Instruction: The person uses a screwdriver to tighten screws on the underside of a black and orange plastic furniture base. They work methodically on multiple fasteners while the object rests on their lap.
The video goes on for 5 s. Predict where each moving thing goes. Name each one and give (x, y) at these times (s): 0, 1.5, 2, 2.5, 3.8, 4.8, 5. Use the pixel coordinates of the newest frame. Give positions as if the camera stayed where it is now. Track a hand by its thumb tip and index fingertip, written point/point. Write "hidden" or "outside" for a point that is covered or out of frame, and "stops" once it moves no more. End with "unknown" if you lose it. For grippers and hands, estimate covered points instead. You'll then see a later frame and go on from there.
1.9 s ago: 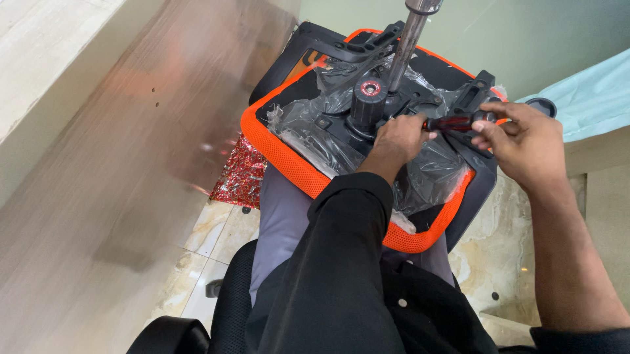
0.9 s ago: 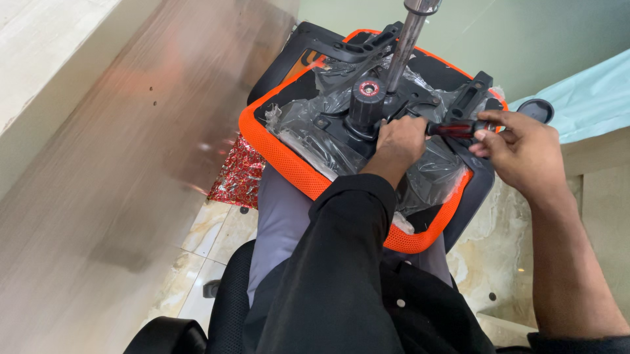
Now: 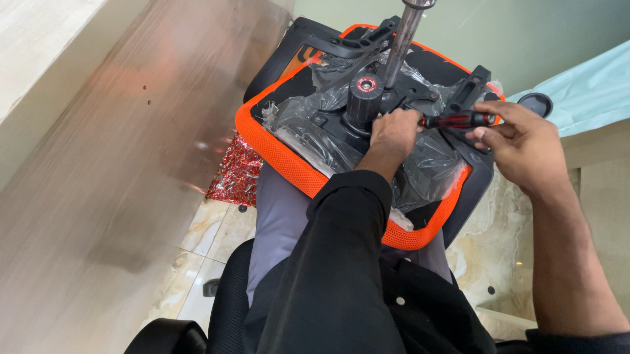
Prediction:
red and black screwdriver: (439, 122) (448, 144) (444, 141) (437, 145) (447, 132) (434, 103) (428, 104)
left hand: (418, 128)/(419, 124) (399, 138)/(407, 127) (402, 107)/(403, 94) (382, 112)/(383, 68) (409, 85)/(393, 89) (375, 148)/(359, 92) (366, 139)/(356, 92)
right hand: (477, 130)/(479, 110) (441, 159)/(449, 145) (439, 156)/(461, 150) (431, 160)/(448, 140) (455, 151)/(458, 129) (457, 80)/(480, 60) (448, 79)/(467, 57)

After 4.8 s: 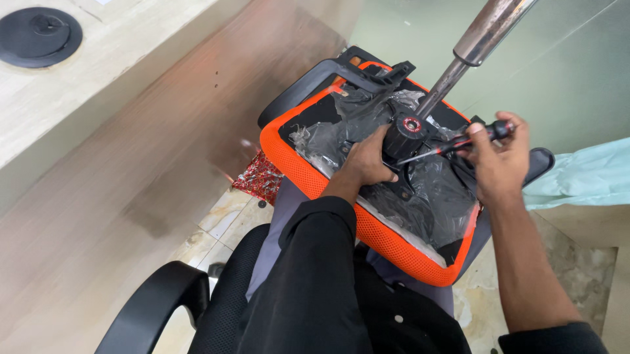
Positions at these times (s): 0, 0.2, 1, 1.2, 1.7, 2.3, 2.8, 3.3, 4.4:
red and black screwdriver: (453, 147) (447, 146) (447, 154) (450, 165) (455, 164) (457, 169) (456, 164) (462, 168) (462, 175)
left hand: (394, 177)/(387, 127) (387, 168)/(385, 126) (386, 179)/(387, 173) (392, 186)/(385, 176) (395, 195)/(400, 191) (398, 199)/(407, 191) (410, 199)/(406, 191) (409, 196)/(416, 186) (416, 200)/(415, 190)
right hand: (476, 130)/(498, 116) (468, 127)/(488, 111) (468, 138)/(488, 124) (461, 145)/(479, 126) (474, 141)/(495, 125) (467, 163)/(496, 135) (468, 156)/(492, 129) (475, 146)/(495, 131) (474, 154)/(487, 149)

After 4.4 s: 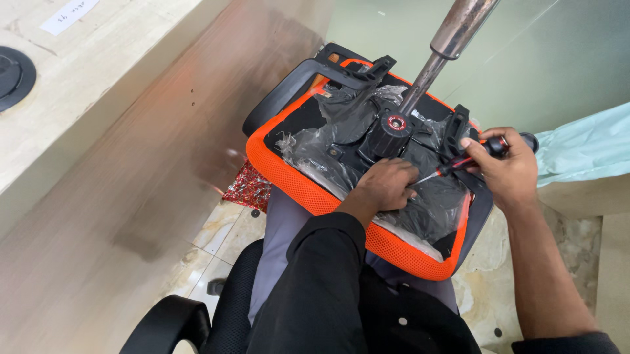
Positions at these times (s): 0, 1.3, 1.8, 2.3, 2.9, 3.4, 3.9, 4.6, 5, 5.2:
red and black screwdriver: (455, 165) (455, 173) (455, 170) (455, 172) (454, 171) (456, 171) stops
right hand: (466, 143)/(478, 138) (480, 151)/(487, 153) (470, 145)/(483, 147) (465, 150)/(481, 144) (484, 161)/(491, 146) (484, 163)/(487, 142) (483, 161)/(489, 142) (476, 156)/(486, 165) (477, 156)/(486, 153) (479, 155)/(487, 160)

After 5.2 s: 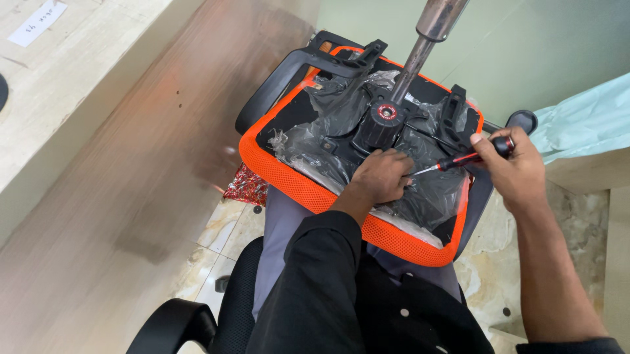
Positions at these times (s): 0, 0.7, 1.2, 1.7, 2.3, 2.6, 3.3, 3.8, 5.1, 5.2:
right hand: (478, 139)/(487, 144) (478, 147)/(487, 135) (484, 146)/(491, 126) (484, 144)/(486, 128) (475, 134)/(481, 130) (489, 143)/(487, 124) (476, 144)/(485, 131) (470, 144)/(483, 119) (473, 153)/(481, 127) (480, 148)/(485, 124)

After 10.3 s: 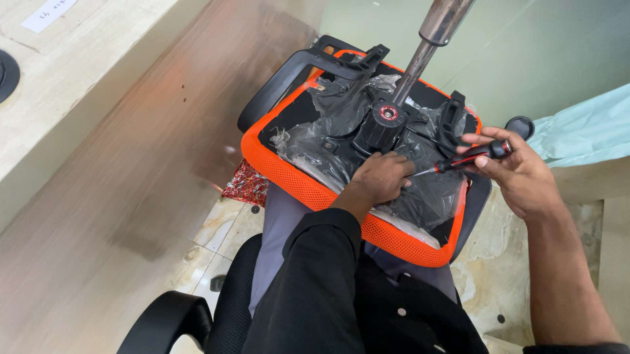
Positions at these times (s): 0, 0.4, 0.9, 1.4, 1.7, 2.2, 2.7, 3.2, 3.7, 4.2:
right hand: (480, 159)/(486, 137) (482, 158)/(485, 137) (482, 155)/(492, 134) (476, 157)/(483, 127) (474, 144)/(481, 141) (484, 157)/(489, 130) (479, 154)/(486, 131) (480, 151)/(485, 129) (477, 152)/(485, 132) (474, 148)/(482, 137)

